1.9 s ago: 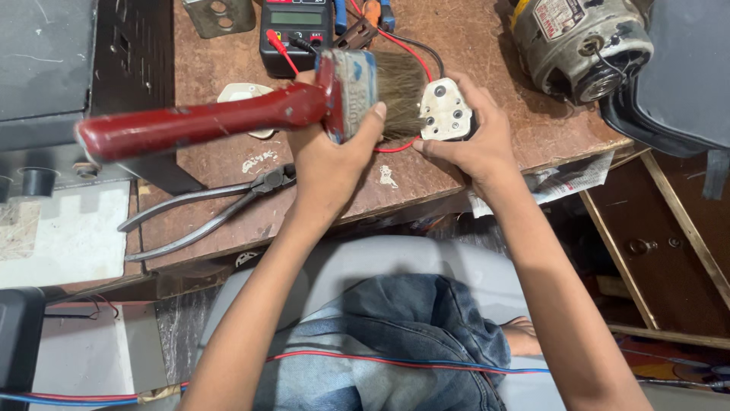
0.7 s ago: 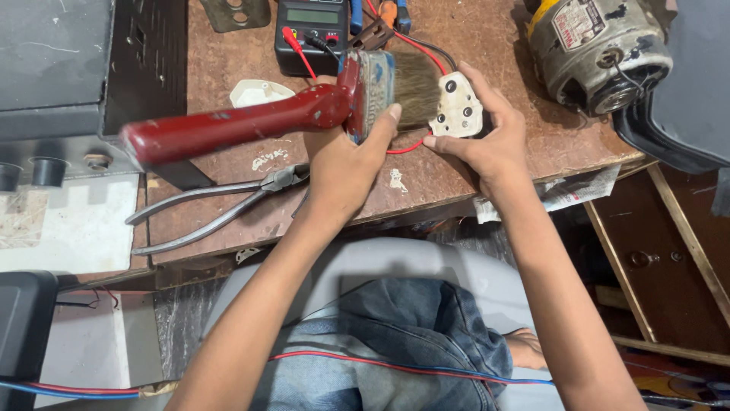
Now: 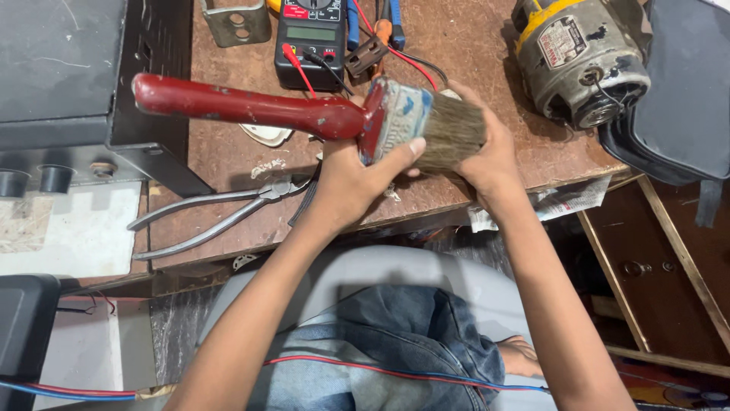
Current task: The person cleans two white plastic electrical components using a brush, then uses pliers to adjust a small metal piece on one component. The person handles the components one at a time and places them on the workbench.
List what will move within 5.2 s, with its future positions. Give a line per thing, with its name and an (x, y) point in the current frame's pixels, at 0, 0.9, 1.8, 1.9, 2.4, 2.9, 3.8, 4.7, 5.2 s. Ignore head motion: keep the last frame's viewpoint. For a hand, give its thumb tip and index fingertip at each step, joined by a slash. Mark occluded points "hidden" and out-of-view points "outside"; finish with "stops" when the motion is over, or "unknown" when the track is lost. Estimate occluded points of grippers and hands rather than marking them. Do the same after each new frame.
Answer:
red-handled paintbrush: (333, 118) (309, 97) (316, 109) (318, 116) (312, 111) (319, 103) (314, 108) (291, 112) (291, 115)
white plug base with holes: hidden (460, 124) (457, 129) (451, 128) (452, 129) (464, 130) (460, 128) (444, 137) (448, 133)
left hand: (416, 146)/(408, 120) (384, 127)/(383, 124) (389, 123)/(384, 116) (389, 115)/(378, 117) (386, 110)/(379, 102) (393, 126)/(391, 119) (389, 126)/(386, 122) (367, 107)/(364, 102) (371, 110)/(371, 107)
right hand: (426, 156)/(449, 85) (426, 158)/(446, 91) (426, 166)/(443, 94) (428, 165)/(445, 93) (425, 167)/(445, 93) (430, 172)/(450, 95) (431, 167)/(452, 96) (463, 139)/(446, 107) (459, 137)/(452, 105)

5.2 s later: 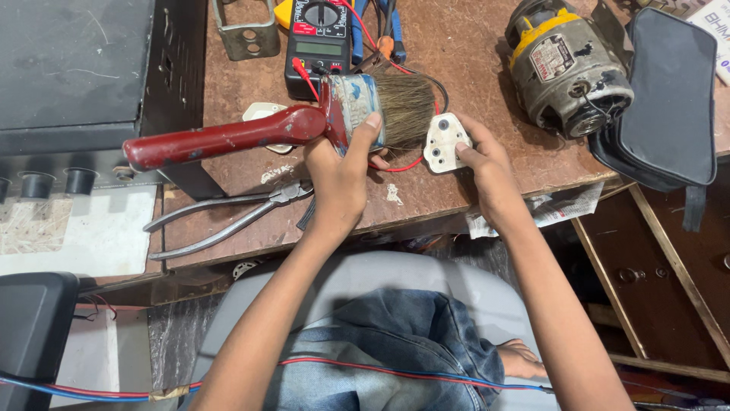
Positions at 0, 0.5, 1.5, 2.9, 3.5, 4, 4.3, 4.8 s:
red-handled paintbrush: (297, 124) (372, 164) (347, 135) (324, 149) (306, 150) (299, 144) (300, 141) (257, 172)
white plug base with holes: (446, 143) (453, 151) (456, 132) (467, 134) (480, 126) (473, 124) (470, 124) (476, 125)
left hand: (373, 120)/(372, 117) (431, 161)/(405, 130) (412, 157)/(389, 157) (392, 133)/(379, 119) (377, 129)/(371, 119) (366, 123)/(358, 116) (366, 120)/(357, 116) (323, 122)/(292, 103)
right hand: (457, 147)/(449, 117) (460, 147)/(454, 119) (464, 146)/(453, 115) (479, 142)/(496, 111) (489, 140)/(506, 116) (485, 137)/(498, 120) (491, 133)/(496, 119) (502, 133)/(514, 106)

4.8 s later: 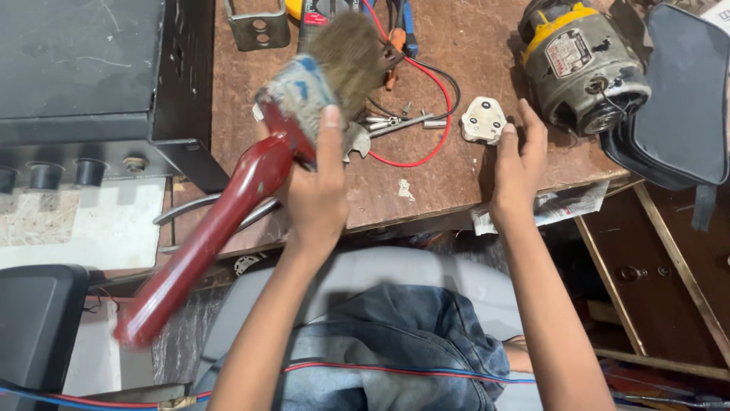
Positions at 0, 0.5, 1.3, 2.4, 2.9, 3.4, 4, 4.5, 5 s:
red-handled paintbrush: (265, 166) (248, 195) (258, 192) (251, 205) (235, 208) stops
left hand: (332, 115)/(300, 96) (298, 139)/(267, 133) (310, 134)/(278, 135) (303, 143)/(262, 143) (290, 145)/(256, 141) stops
right hand: (509, 129)/(521, 102) (488, 130)/(494, 103) (391, 104)/(391, 97) (449, 118)/(465, 121) (476, 155)/(515, 138) (474, 156)/(503, 136) (474, 154)/(499, 132) (465, 155)/(499, 126) (465, 154)/(512, 118)

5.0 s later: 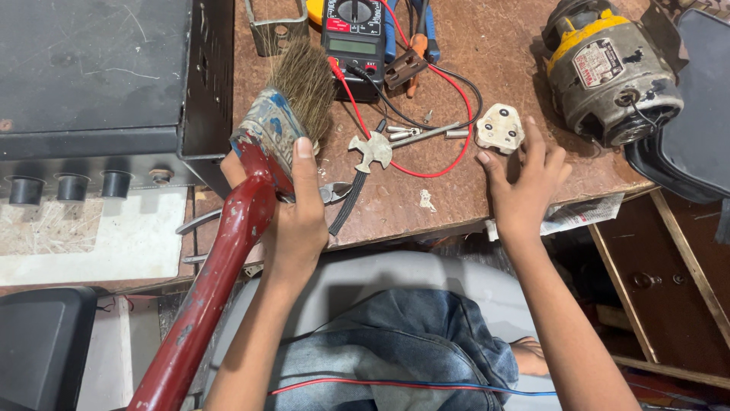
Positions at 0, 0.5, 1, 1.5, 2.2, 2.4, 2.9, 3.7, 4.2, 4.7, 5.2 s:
red-handled paintbrush: (249, 209) (245, 210) (244, 209) (244, 210) (262, 226) (275, 224) (289, 201) (274, 225) (291, 220) (336, 222) (350, 241)
white hollow plug cover: hidden hidden hidden hidden hidden hidden hidden (406, 117) (411, 150) (405, 149) (416, 142)
left hand: (304, 148)/(272, 145) (304, 149)/(272, 142) (303, 147)/(271, 142) (302, 148)/(270, 142) (314, 162)/(260, 155) (317, 155)/(269, 153) (332, 143)/(285, 133) (323, 156)/(272, 151) (343, 166)/(305, 147) (363, 173)/(333, 150) (386, 204)/(360, 172)
right hand: (478, 158)/(528, 122) (484, 154)/(513, 137) (484, 155)/(529, 125) (486, 153)/(514, 135) (510, 153)/(549, 131) (434, 147)/(442, 128) (333, 158)/(353, 118) (418, 149)/(417, 145) (441, 158)/(433, 127) (445, 146)/(423, 122) (424, 153)/(415, 122)

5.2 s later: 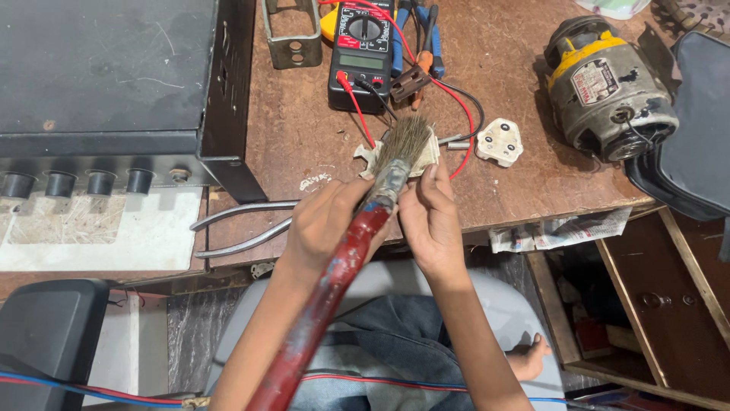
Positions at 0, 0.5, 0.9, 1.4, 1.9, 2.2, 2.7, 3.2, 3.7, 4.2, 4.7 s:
red-handled paintbrush: (354, 245) (294, 215) (262, 190) (261, 184) (351, 161) (316, 86) (328, 101) (332, 133) (345, 131) (325, 119) (318, 110)
white hollow plug cover: (420, 153) (420, 153) (425, 154) (427, 162) (455, 164) (449, 164) (450, 165) (450, 152) (450, 159) (450, 165) (455, 162)
left hand: (389, 212)/(365, 179) (367, 194)/(337, 165) (344, 177)/(330, 160) (341, 174)/(330, 155) (424, 180)/(412, 162) (396, 104)/(384, 107) (406, 122)/(395, 120) (405, 164)/(398, 155) (422, 148)/(415, 137) (403, 127)/(391, 107) (400, 113)/(392, 115)
right hand: (429, 164)/(422, 134) (433, 164)/(424, 138) (448, 169)/(440, 130) (462, 139)/(423, 119) (479, 135)/(445, 133) (477, 131)/(451, 125) (476, 127)/(445, 120) (477, 136)/(439, 121) (485, 134)/(450, 117) (478, 132)/(447, 119) (484, 136)/(453, 125)

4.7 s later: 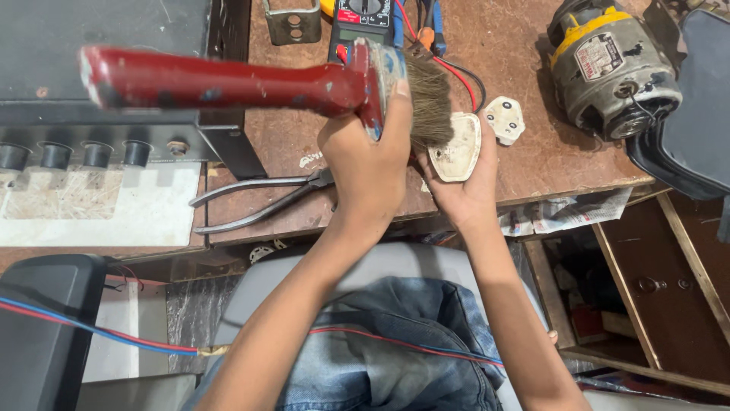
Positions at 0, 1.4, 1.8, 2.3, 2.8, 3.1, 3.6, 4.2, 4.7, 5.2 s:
red-handled paintbrush: (317, 88) (291, 84) (286, 100) (283, 97) (301, 114) (289, 109) (233, 108) (247, 112) (262, 94) (303, 94)
white hollow plug cover: (455, 146) (451, 133) (436, 131) (444, 123) (429, 129) (439, 125) (420, 134) (427, 142) (437, 133) (439, 137)
left hand: (400, 91)/(392, 94) (382, 70)/(378, 75) (371, 76)/(369, 87) (365, 76)/(366, 80) (383, 104)/(378, 108) (373, 101)/(372, 102) (315, 80)/(321, 87) (331, 82)/(321, 69) (362, 85)/(360, 82) (396, 94)/(377, 76)
right hand: (484, 119)/(453, 108) (463, 131)/(447, 120) (441, 137)/(426, 129) (458, 123)/(441, 107) (434, 120)/(421, 116) (442, 124)/(430, 109) (436, 120)/(411, 123) (428, 141)/(414, 129) (434, 139)/(431, 115) (437, 152)/(441, 107)

